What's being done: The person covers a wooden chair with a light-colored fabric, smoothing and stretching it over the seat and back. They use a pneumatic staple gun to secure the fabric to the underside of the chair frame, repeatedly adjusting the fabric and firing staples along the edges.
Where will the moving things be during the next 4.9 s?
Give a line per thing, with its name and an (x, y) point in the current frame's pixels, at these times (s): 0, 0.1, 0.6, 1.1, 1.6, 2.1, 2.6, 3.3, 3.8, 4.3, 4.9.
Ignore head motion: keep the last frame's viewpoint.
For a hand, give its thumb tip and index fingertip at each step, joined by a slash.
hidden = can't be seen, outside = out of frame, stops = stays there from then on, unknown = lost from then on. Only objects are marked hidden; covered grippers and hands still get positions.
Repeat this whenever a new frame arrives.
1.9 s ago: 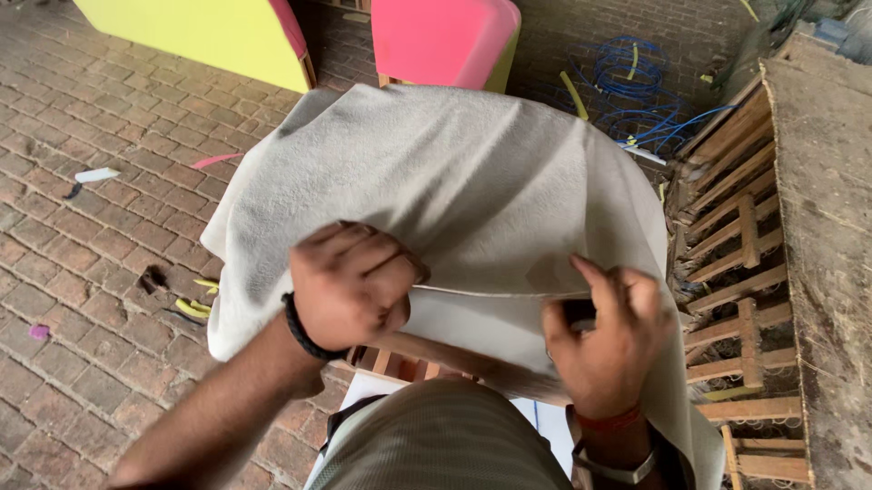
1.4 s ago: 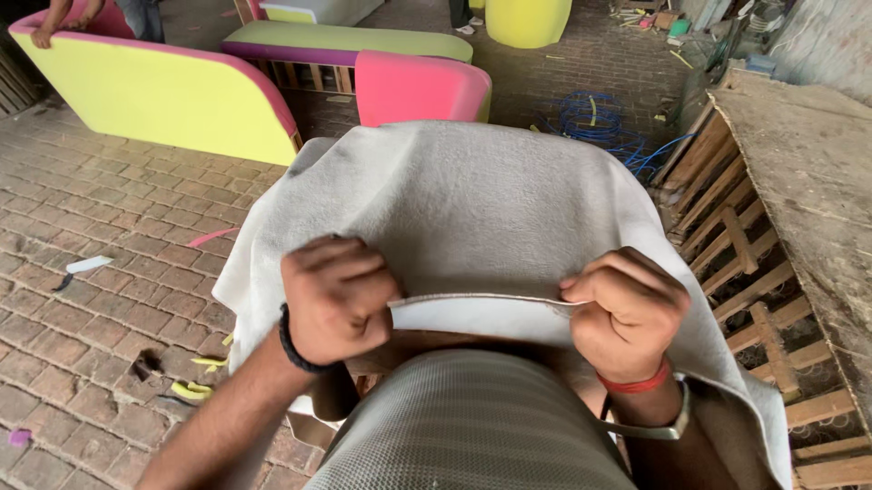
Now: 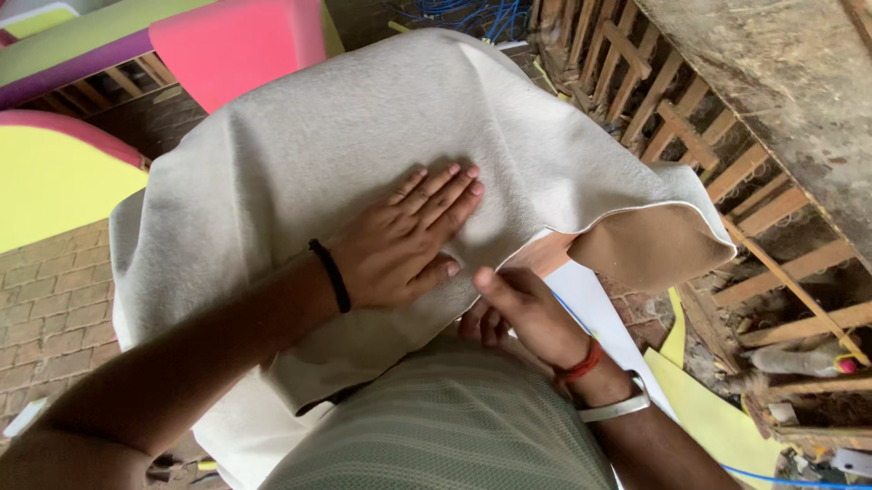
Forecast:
light grey upholstery fabric: (375, 184) (372, 178) (377, 198) (375, 159) (460, 195) (781, 336) (781, 336) (344, 226) (273, 209) (337, 203) (379, 228)
blue pneumatic staple gun: hidden hidden hidden hidden hidden outside outside (421, 104) (426, 64) (428, 90) (428, 90)
left hand: (458, 262)/(472, 185) (455, 261)/(469, 184) (448, 304)/(463, 225) (473, 254)/(492, 167) (462, 278)/(439, 195) outside outside/(684, 483) (402, 333)/(333, 237) (209, 395)/(229, 372) (346, 309)/(317, 246) (326, 68)/(340, 66)
right hand: (479, 270)/(467, 322) (460, 277)/(472, 332) (465, 323)/(453, 326) (489, 250)/(485, 280) (733, 443)/(710, 433) outside outside (438, 159)/(398, 81) (428, 102)/(409, 54) (449, 267)/(436, 287) (493, 274)/(483, 285)

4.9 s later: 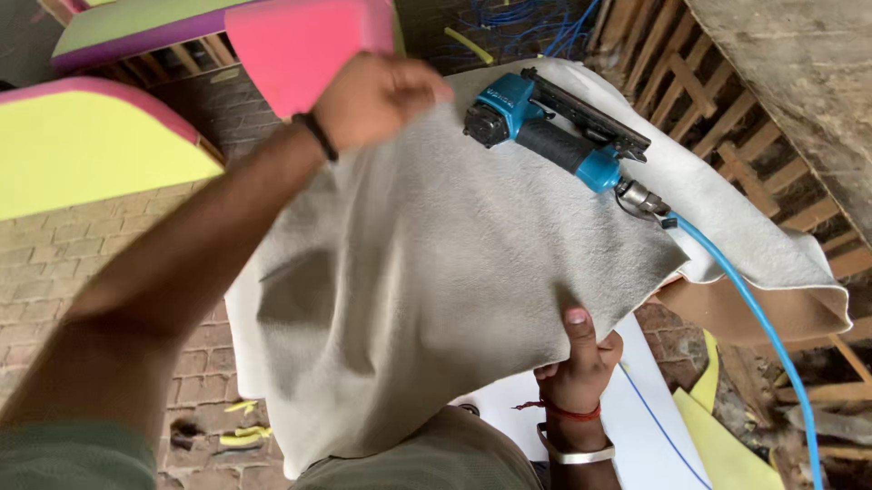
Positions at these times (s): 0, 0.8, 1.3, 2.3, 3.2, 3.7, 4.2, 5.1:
light grey upholstery fabric: (456, 245) (482, 266) (473, 235) (452, 206) (465, 192) (446, 212) (469, 238) (430, 199)
blue pneumatic staple gun: (548, 129) (548, 129) (548, 129) (646, 168) (574, 382) (761, 447) outside outside
left hand: (443, 93)/(452, 91) (533, 280)/(571, 228) (538, 316)/(568, 252) (531, 304)/(569, 227) (499, 300)/(550, 220) (524, 318)/(531, 226) (574, 329)/(545, 267) (527, 220)/(549, 239)
right hand: (575, 308)/(558, 316) (551, 313)/(532, 310) (527, 324)/(507, 312) (613, 195)/(651, 186) (528, 365)/(542, 362) (669, 418)/(680, 393) (824, 352)/(844, 332) (651, 336)/(638, 336)

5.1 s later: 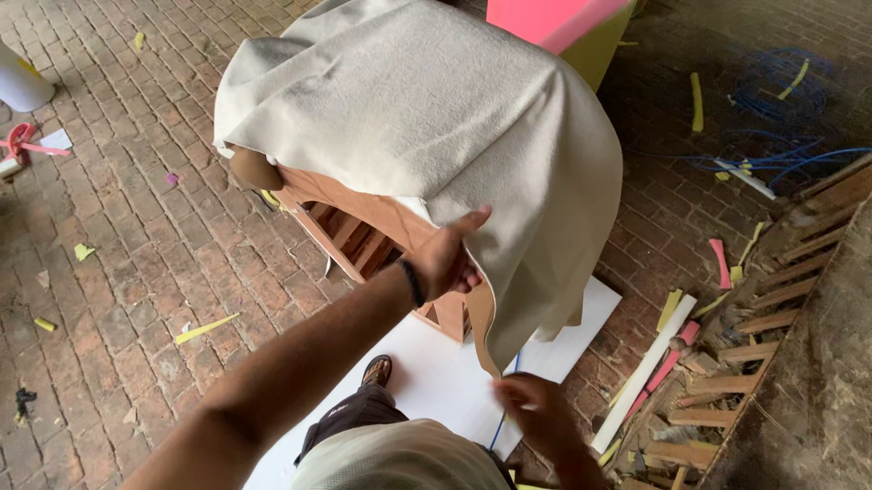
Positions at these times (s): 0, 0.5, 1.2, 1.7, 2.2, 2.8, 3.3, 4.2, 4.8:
light grey upholstery fabric: (436, 136) (450, 152) (452, 159) (439, 156) (421, 163) (415, 164) (424, 150) (423, 134) (421, 144)
left hand: (479, 210)/(490, 245) (503, 306)/(501, 310) (470, 316)/(460, 315) (462, 302)/(453, 292) (469, 313)/(470, 288) (460, 299)/(463, 293) (468, 305)/(473, 295) (435, 241)/(474, 206) (487, 250)/(501, 227)
right hand: (501, 395)/(499, 390) (464, 283)/(479, 266) (502, 311)/(514, 298) (464, 326)/(457, 324) (450, 336)/(450, 322) (442, 374)/(426, 375) (463, 379)/(424, 384) (482, 266)/(491, 265) (522, 263)/(524, 233)

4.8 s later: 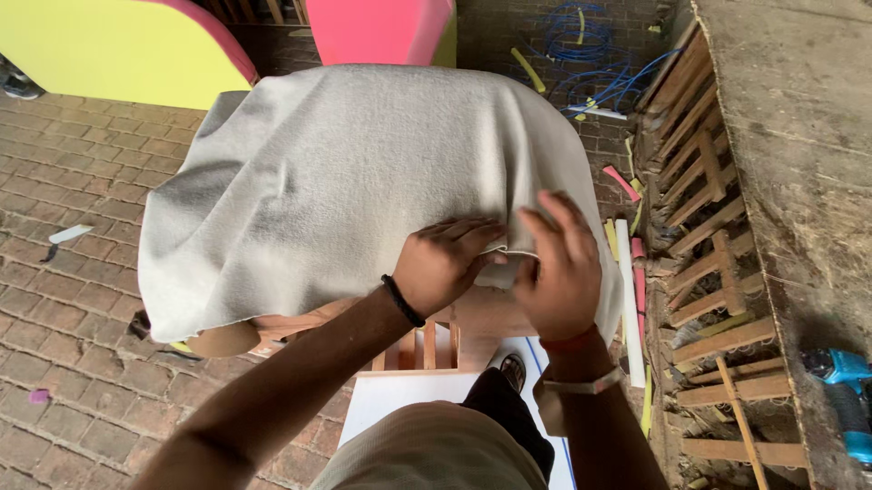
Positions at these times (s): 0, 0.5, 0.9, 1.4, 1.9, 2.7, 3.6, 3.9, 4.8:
light grey upholstery fabric: (381, 191) (383, 197) (389, 212) (388, 197) (381, 186) (395, 194) (395, 194) (392, 191) (389, 174)
left hand: (501, 260)/(503, 232) (478, 284)/(498, 283) (485, 353)/(485, 340) (555, 264)/(572, 210) (528, 264)/(550, 214) (501, 296)/(517, 256) (503, 334)/(510, 311) (482, 358)/(491, 323) (496, 293)/(538, 219)
right hand: (539, 254)/(533, 225) (591, 278)/(564, 299) (543, 340)/(539, 365) (521, 345)/(512, 352) (581, 310)/(545, 321) (576, 335)/(559, 368) (538, 340)/(537, 328) (509, 325)/(497, 337) (494, 294)/(488, 304)

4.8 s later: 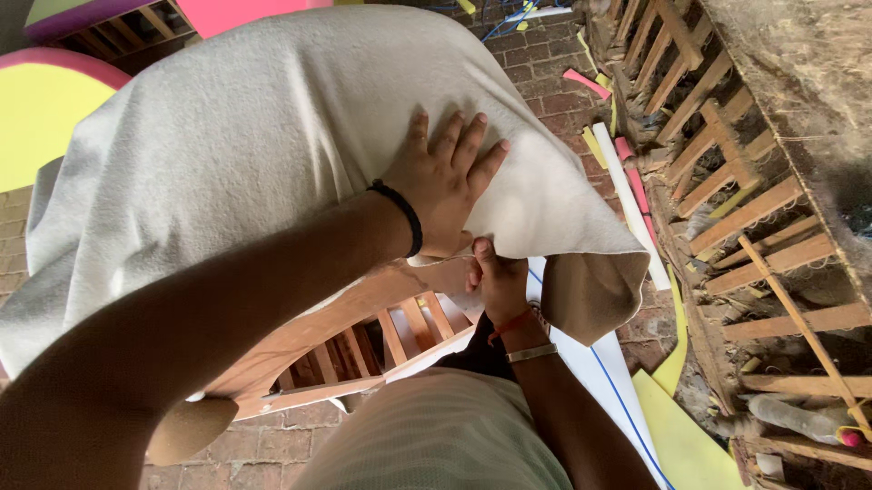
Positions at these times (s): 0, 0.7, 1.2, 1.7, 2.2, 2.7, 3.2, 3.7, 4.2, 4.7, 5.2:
light grey upholstery fabric: (313, 150) (305, 165) (281, 172) (305, 159) (299, 174) (270, 176) (200, 187) (194, 200) (194, 200) (355, 196) (377, 212)
blue pneumatic staple gun: hidden outside (835, 223) (514, 298) (518, 286) (619, 187) (241, 51) (324, 37) (316, 105) (20, 285) (92, 303)
left hand: (480, 243)/(499, 142) (460, 260)/(479, 168) (425, 240)/(439, 151) (442, 240)/(461, 144) (445, 245)/(463, 145) (478, 241)/(465, 174) (367, 280)/(355, 243) (338, 367)/(360, 328) (303, 406)/(320, 395) (394, 99)/(433, 65) (453, 123)/(491, 95)
right hand: (482, 242)/(479, 255) (815, 268)/outside (770, 248)/(817, 237) (484, 331)/(489, 334) (489, 311)/(495, 311) (596, 226)/(590, 198) (301, 93)/(218, 36) (361, 96)/(353, 52) (349, 157)/(344, 127) (111, 349)/(126, 285) (462, 289)/(472, 305)

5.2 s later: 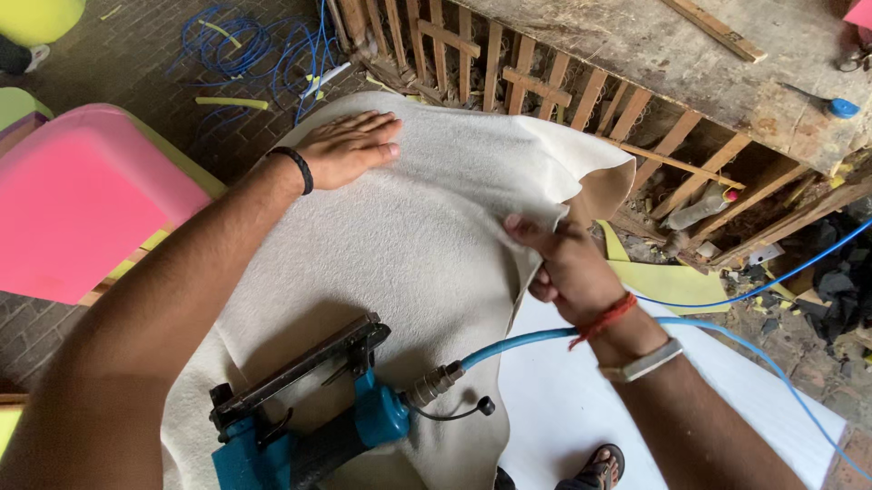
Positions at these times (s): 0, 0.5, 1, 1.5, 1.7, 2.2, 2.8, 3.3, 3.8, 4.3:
light grey upholstery fabric: (381, 252) (396, 259) (375, 254) (369, 246) (359, 247) (343, 230) (331, 224) (332, 247) stops
blue pneumatic staple gun: (307, 429) (307, 429) (307, 429) (307, 429) (307, 429) (307, 429) (354, 455) (575, 267) (554, 257) (533, 261)
left hand: (391, 149)/(393, 120) (407, 172)/(407, 133) (490, 236)/(496, 185) (482, 258)/(486, 202) (474, 257)/(484, 203) (462, 244)/(475, 188) (448, 238)/(464, 182) (451, 247)/(468, 188) (449, 254)/(465, 189) (450, 261)/(466, 187)
right hand: (515, 227)/(522, 238) (510, 298)/(514, 336) (530, 242)/(502, 280) (502, 252)/(499, 277) (490, 257)/(487, 288) (398, 464)/(385, 426) (378, 478)/(353, 441) (553, 295)/(554, 287) (528, 279)/(520, 263) (523, 283)/(515, 270)

